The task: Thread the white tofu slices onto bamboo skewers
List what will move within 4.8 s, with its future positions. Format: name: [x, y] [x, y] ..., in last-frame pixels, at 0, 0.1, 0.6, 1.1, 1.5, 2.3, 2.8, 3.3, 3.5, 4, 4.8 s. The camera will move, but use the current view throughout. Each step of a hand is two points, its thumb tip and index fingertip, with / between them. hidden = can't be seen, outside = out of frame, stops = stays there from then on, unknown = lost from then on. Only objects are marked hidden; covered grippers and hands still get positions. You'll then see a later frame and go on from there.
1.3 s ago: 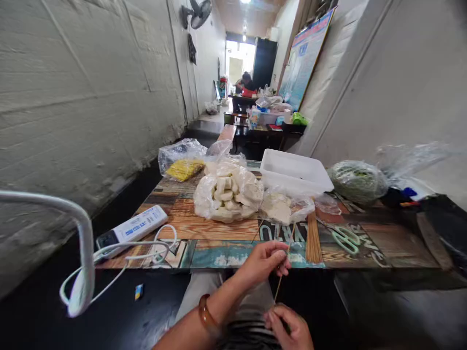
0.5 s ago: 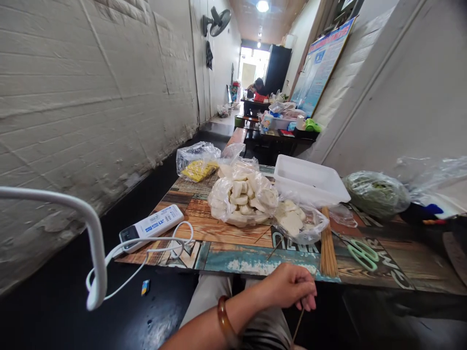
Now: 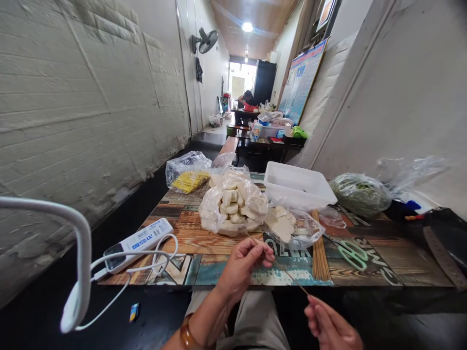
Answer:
bamboo skewer: [281, 267] [286, 268] [281, 283] [316, 247] [330, 275] [288, 282] [273, 220] [281, 223] [285, 224] [276, 249] [276, 279]
white tofu slice: hidden hidden hidden hidden hidden hidden [251, 204] [258, 208] [253, 208] [256, 247] [244, 244]
left hand: [264, 245]/[268, 252] [264, 249]/[267, 255] [264, 276]/[266, 270] [256, 267]/[259, 267] [254, 247]/[255, 243] [251, 205]/[248, 195] [256, 205]/[256, 195] [257, 209]/[253, 203] [251, 210]/[250, 206] [250, 252]/[249, 242] [243, 240]/[244, 232]
right hand: [319, 306]/[315, 298] [329, 300]/[326, 293] [297, 242]/[293, 254] [318, 232]/[317, 242] [332, 254]/[325, 262] [284, 263]/[274, 269] [257, 208]/[260, 206] unknown

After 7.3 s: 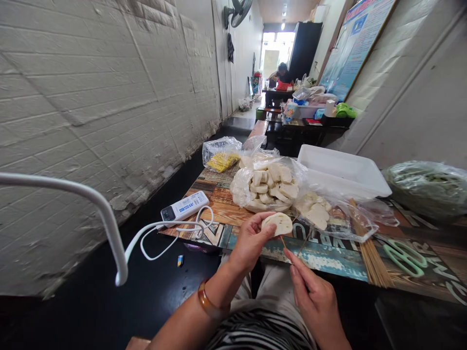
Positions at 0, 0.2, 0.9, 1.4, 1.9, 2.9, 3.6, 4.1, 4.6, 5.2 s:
bamboo skewer: [284, 244] [286, 245] [293, 258] [298, 267] [298, 271] [291, 265] [294, 258] [294, 257] stops
white tofu slice: [277, 225] [279, 225] [286, 238] [292, 250] [294, 253] [293, 248] [297, 246] [296, 245] [296, 243] [299, 242]
white tofu slice: hidden hidden hidden hidden hidden hidden hidden hidden [280, 171] [266, 183]
left hand: [279, 225]/[278, 216] [277, 224]/[276, 210] [289, 238]/[291, 232] [295, 250]/[297, 244] [296, 253]/[300, 248] [291, 244]/[294, 232] [281, 194]/[282, 191] [282, 172]/[284, 168] [281, 179]/[284, 171] [273, 184]/[272, 180]
right hand: [292, 270]/[285, 251] [294, 274]/[286, 253] [301, 280]/[290, 264] [304, 282]/[292, 270] [304, 280]/[294, 276] [295, 269]/[286, 270] [300, 263]/[289, 261] unknown

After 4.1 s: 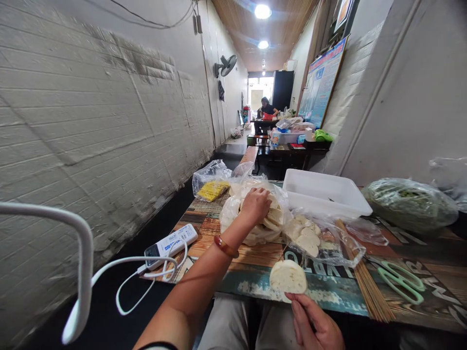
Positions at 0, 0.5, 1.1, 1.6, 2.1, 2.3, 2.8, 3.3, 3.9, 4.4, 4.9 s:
bamboo skewer: [286, 295] [286, 293] [288, 291] [288, 292] [288, 289] [288, 289] hidden hidden [280, 302] stops
white tofu slice: hidden [267, 199] [252, 214] [258, 219] hidden hidden hidden hidden hidden hidden hidden
white tofu slice: hidden hidden hidden hidden hidden hidden [271, 204] [269, 211] [265, 243] [266, 245] [268, 248]
left hand: [269, 201]/[271, 196] [268, 207]/[271, 199] [258, 215]/[258, 210] [254, 225]/[264, 215] [257, 218]/[262, 217] [265, 214]/[267, 213] [275, 221]/[274, 214] [274, 216]/[273, 214] [265, 239]/[270, 237] [267, 243]/[270, 238] [269, 245]/[273, 239]

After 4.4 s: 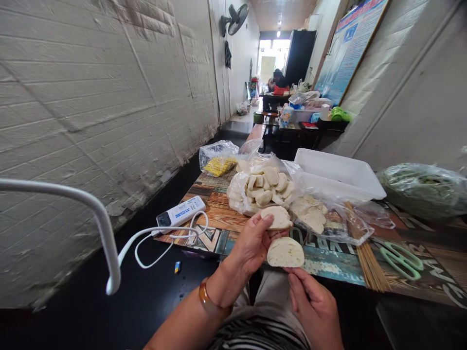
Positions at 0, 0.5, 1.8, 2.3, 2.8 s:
white tofu slice: [285, 253] [286, 253] [289, 257] [287, 260] [287, 262]
white tofu slice: [276, 218] [279, 220] [281, 230] [277, 233] [277, 237]
left hand: [278, 216]/[280, 211] [281, 217]/[283, 212] [273, 221]/[278, 214] [281, 230]/[282, 221] [282, 236]/[284, 229]
right hand: [288, 277]/[282, 274] [289, 276]/[282, 272] [291, 279]/[283, 277] [291, 279]/[283, 279] [290, 280]/[284, 287]

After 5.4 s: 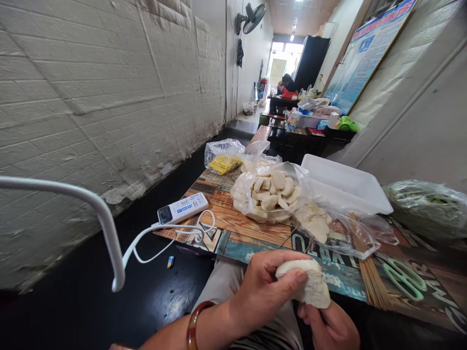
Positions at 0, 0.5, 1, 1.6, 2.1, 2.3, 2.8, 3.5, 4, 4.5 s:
bamboo skewer: hidden hidden [292, 291] [301, 290] [303, 290] [304, 290] [305, 290] [300, 295] stops
white tofu slice: hidden [309, 289] [291, 277] [301, 275] [303, 276] [303, 275] [305, 276] [298, 281] [298, 280] [298, 277]
white tofu slice: [300, 271] [297, 265] [286, 252] [295, 251] [295, 250] [297, 250] [298, 250] [290, 254] stops
white tofu slice: hidden hidden hidden hidden hidden [271, 198] [274, 201] [287, 224] stops
left hand: [308, 274]/[314, 268] [306, 266]/[310, 263] [293, 245]/[299, 249] [284, 224]/[284, 214] [271, 194]/[270, 194] [274, 202]/[271, 201] [280, 206]/[272, 194] [288, 219]/[287, 213] [292, 222]/[289, 215] [293, 224]/[289, 215]

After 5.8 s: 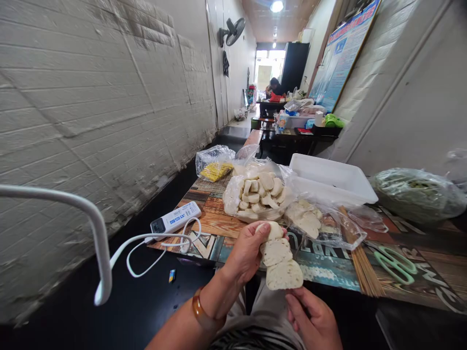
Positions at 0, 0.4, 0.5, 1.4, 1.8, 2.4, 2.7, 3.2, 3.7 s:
bamboo skewer: [287, 291] [293, 294] [293, 294] [297, 301] [298, 298] [298, 300] [296, 300] [291, 294] [294, 289]
white tofu slice: [285, 276] [290, 279] [290, 280] [296, 286] [296, 284] [295, 285] [294, 284] [285, 274] [288, 272]
white tofu slice: [277, 253] [283, 257] [284, 258] [291, 268] [288, 264] [289, 266] [287, 264] [277, 254] [280, 250]
white tofu slice: [271, 231] [274, 233] [276, 236] [283, 247] [280, 244] [283, 246] [282, 244] [274, 234] [278, 231]
left hand: [272, 224]/[282, 230] [280, 232]/[289, 232] [282, 234]/[292, 235] [290, 248]/[299, 249] [287, 244]/[285, 223] [290, 245]/[292, 239] [289, 243]/[292, 237] [280, 231]/[281, 226] [271, 220]/[276, 214]

